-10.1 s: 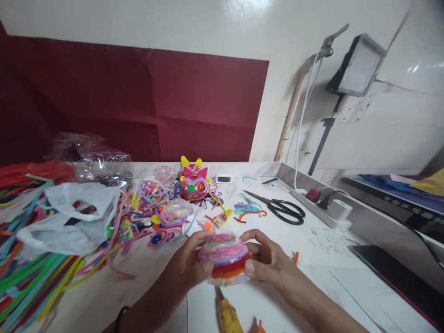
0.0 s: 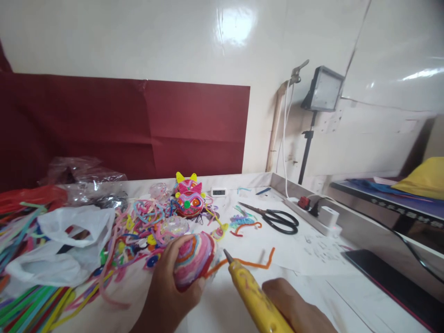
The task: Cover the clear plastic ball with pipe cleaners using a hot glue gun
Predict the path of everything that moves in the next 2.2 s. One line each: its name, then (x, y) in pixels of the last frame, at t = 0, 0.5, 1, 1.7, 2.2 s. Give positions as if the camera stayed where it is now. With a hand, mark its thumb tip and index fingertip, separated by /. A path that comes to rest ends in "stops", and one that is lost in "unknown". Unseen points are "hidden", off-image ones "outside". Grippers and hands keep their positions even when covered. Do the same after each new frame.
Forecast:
ball wrapped in colorful pipe cleaners: (195, 259) (185, 250) (191, 257) (197, 262) (201, 265)
orange pipe cleaner: (243, 262) (230, 247) (219, 257) (232, 264) (234, 261)
left hand: (190, 272)/(188, 239) (185, 260)/(180, 233) (187, 272)/(186, 238) (192, 279)/(193, 242) (195, 279)/(197, 244)

